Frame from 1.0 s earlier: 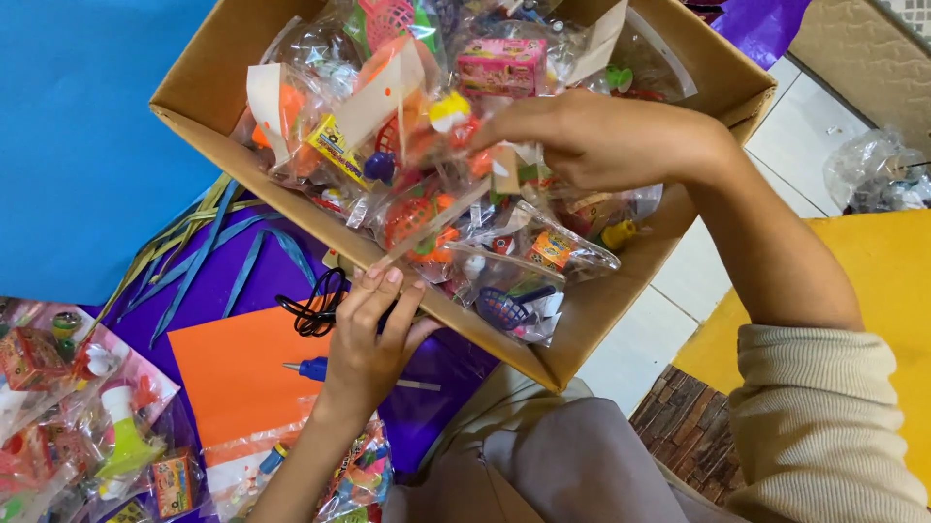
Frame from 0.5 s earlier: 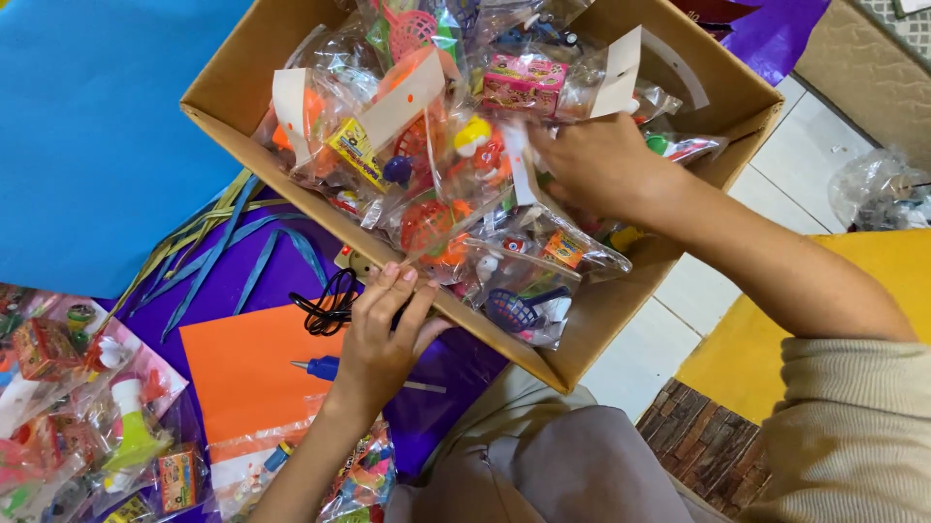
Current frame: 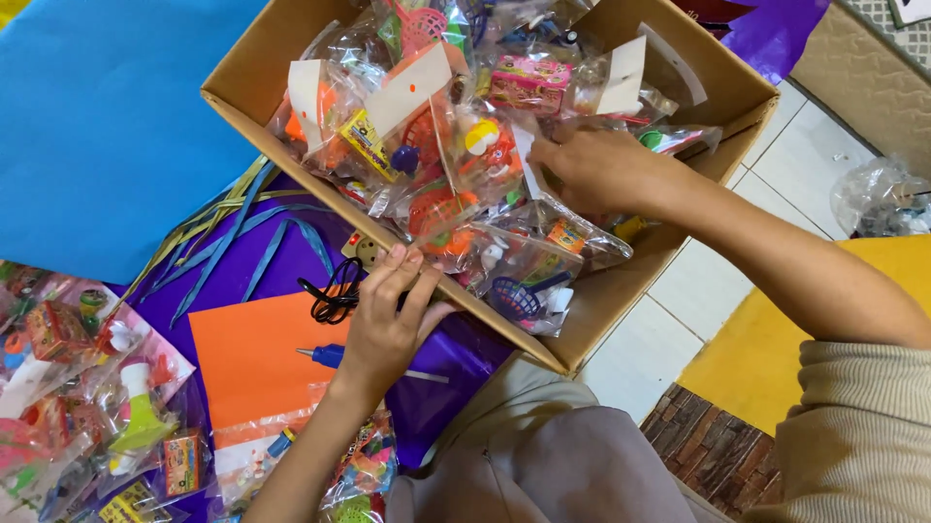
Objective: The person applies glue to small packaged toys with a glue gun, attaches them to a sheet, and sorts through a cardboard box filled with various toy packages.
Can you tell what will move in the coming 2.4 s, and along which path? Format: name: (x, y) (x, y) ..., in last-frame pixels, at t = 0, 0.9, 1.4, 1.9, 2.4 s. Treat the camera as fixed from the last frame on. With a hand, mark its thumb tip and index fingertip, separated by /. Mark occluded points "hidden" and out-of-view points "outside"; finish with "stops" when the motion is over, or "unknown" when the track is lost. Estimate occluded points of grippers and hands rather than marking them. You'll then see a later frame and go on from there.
clear packet with small green and white toys: hidden (545, 237) outside outside outside
left hand: (455, 299)/(439, 268) (383, 381)/(377, 361) outside outside outside
right hand: (561, 190)/(546, 167) (595, 237)/(567, 185) outside (344, 407)/(302, 420) (361, 359)/(324, 364)

